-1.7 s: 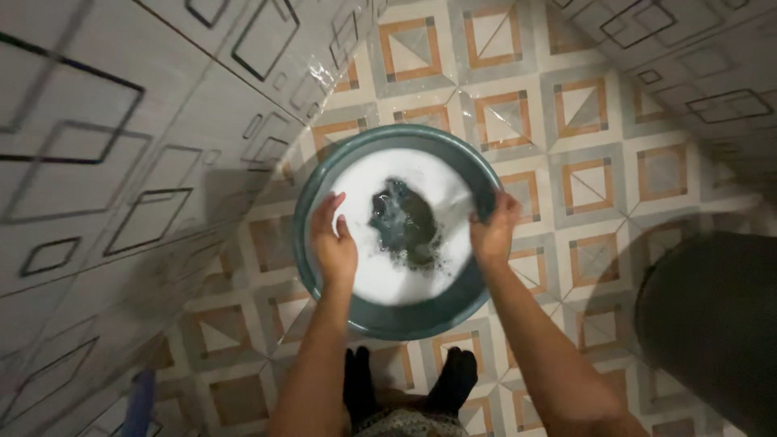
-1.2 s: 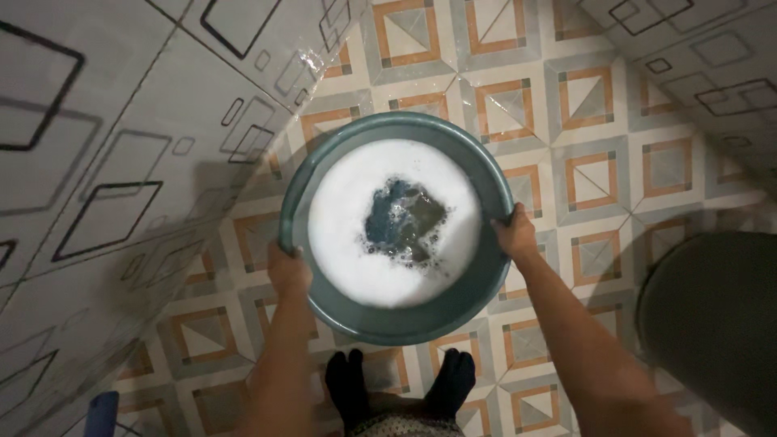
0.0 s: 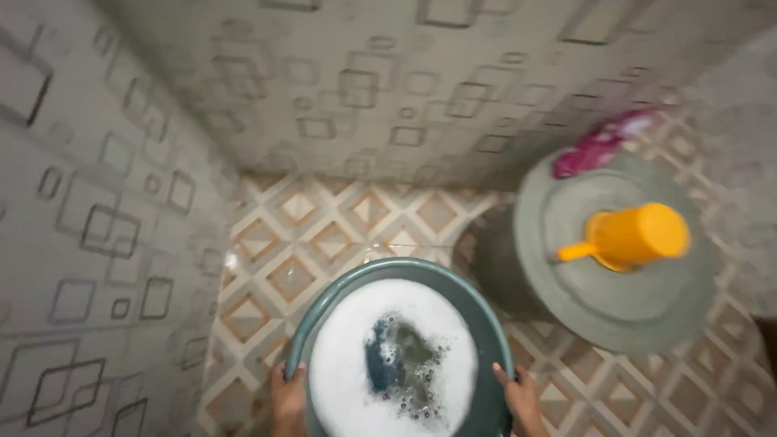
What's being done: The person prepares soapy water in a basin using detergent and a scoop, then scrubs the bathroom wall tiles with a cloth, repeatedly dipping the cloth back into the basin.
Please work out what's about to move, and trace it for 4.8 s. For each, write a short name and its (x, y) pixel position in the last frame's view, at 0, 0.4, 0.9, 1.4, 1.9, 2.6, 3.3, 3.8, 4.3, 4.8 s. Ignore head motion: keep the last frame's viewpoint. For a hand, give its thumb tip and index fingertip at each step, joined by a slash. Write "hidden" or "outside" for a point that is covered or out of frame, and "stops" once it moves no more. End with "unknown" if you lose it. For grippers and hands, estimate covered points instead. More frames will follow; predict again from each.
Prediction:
teal plastic basin: (399, 362) (532, 377) (636, 403) (645, 377) (609, 370) (638, 363) (679, 322) (701, 305) (765, 283) (765, 283)
dark teal cloth: (384, 358) (513, 370) (617, 383) (616, 356) (580, 349) (607, 349) (642, 315) (658, 299) (677, 295) (677, 295)
orange water scoop: (634, 237) (634, 237) (634, 237) (634, 237) (634, 237) (558, 208) (524, 222) (540, 217) (574, 207) (574, 207)
left hand: (300, 365)/(293, 362) (433, 326)/(424, 322) (549, 313)/(541, 309) (570, 297)/(560, 294) (517, 259)/(512, 243) (494, 262)/(490, 267) (485, 292)/(479, 293) (510, 291)/(500, 295) (510, 215)/(505, 210) (625, 118)/(636, 88)
right hand: (497, 366)/(503, 369) (623, 426)/(626, 436) outside outside (711, 417)/outside (744, 386)/(736, 409) (737, 279)/(743, 290) (741, 255)/(754, 259) (698, 177)/(711, 164) (697, 189)/(703, 176)

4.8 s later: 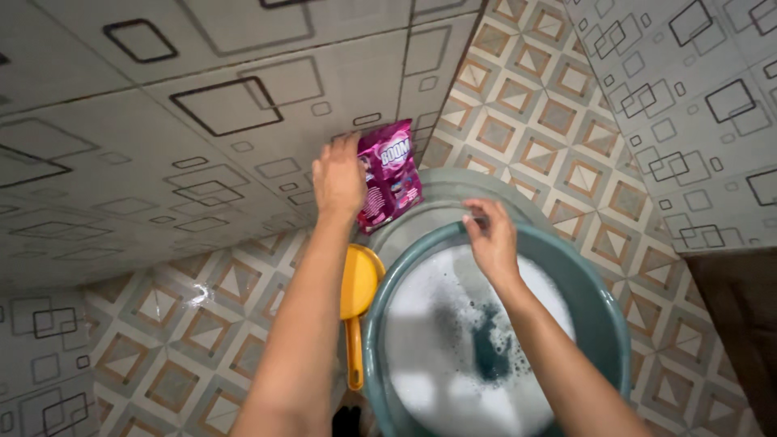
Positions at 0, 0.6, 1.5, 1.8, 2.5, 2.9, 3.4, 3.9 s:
dark teal cloth: (489, 345) (489, 345) (477, 333) (484, 347) (563, 361) (548, 347) (555, 361) (313, 393)
pink detergent packet: (386, 176) (407, 186) (437, 210) stops
left hand: (363, 166)/(356, 132) (385, 157)/(388, 160) (455, 316)/(456, 301) (459, 326)/(457, 314) (548, 358)/(545, 332) (545, 351)/(536, 325) (522, 354)/(516, 324) (254, 349)/(248, 312)
right hand: (465, 218)/(466, 202) (500, 258)/(501, 242) (454, 368)/(467, 327) (491, 349)/(484, 333) (567, 343)/(559, 331) (552, 316)/(540, 316) (575, 319)/(542, 315) (362, 324)/(310, 311)

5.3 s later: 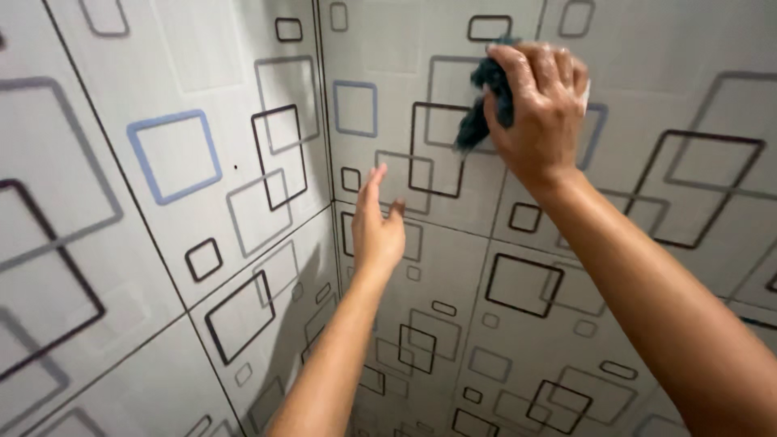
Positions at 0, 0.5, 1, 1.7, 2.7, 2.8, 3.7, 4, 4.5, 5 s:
dark teal cloth: (488, 95) (456, 53) (487, 49) (418, 53) (562, 64) (529, 52) (417, 143) (464, 110) (415, 50) (525, 61)
left hand: (402, 200)/(384, 166) (421, 197)/(375, 141) (435, 192)/(380, 129) (438, 187)/(377, 133) (429, 125)/(391, 84) (426, 127)/(392, 84) (379, 182)/(371, 136) (406, 178)/(382, 135) (461, 183)/(407, 129) (442, 169)/(400, 115)
right hand: (495, 91)/(500, 60) (423, 32)/(440, 10) outside/(515, 4) (402, 12)/outside (563, 9)/outside outside/(555, 2) (383, 163)/(376, 134) (478, 117)/(476, 94) (403, 50)/(408, 29) (501, 88)/(540, 23)

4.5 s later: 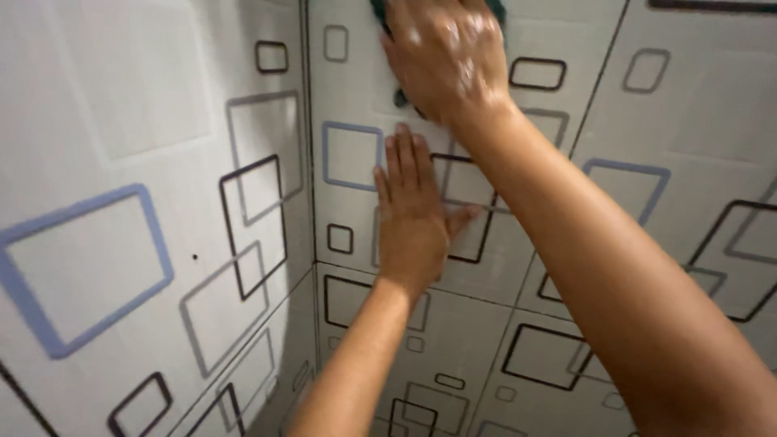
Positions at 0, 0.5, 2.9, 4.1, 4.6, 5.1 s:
dark teal cloth: (425, 30) (581, 45) (438, 93) hidden (626, 229) (696, 44)
left hand: (484, 209)/(414, 138) (460, 191)/(404, 119) (353, 306)/(335, 244) (526, 250)/(446, 184) (532, 240)/(459, 171) (552, 230)/(509, 168)
right hand: (407, 29)/outside (543, 83)/outside (410, 110)/(418, 73) unknown

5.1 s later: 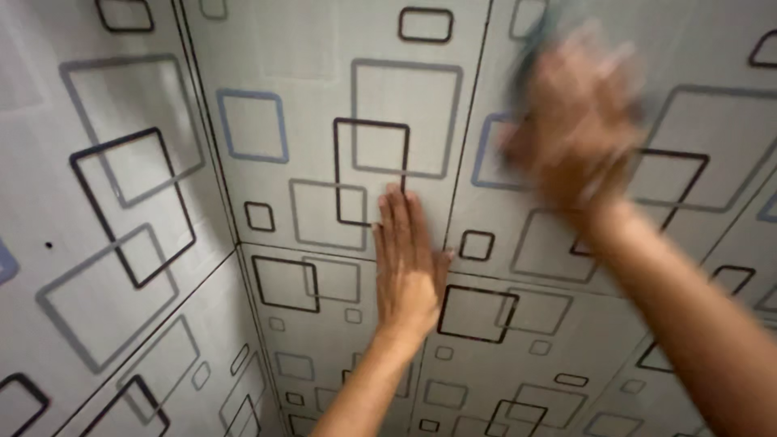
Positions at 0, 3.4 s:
dark teal cloth: (552, 79) outside
left hand: (456, 247)/(405, 193) (553, 217)/(508, 153)
right hand: (539, 110)/(549, 83) outside

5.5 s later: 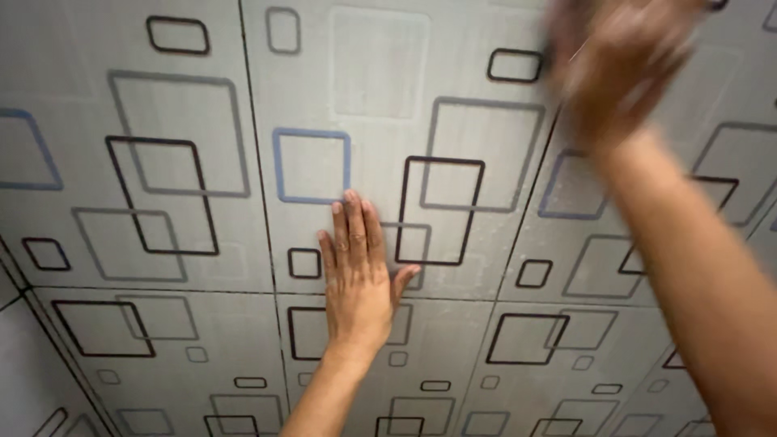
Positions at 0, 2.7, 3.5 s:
dark teal cloth: (556, 42) (536, 40) (653, 219)
left hand: (423, 264)/(365, 205) (458, 290)/(415, 229) (483, 313)/(445, 255)
right hand: (555, 20)/outside (549, 40)/outside (638, 239)/(652, 215)

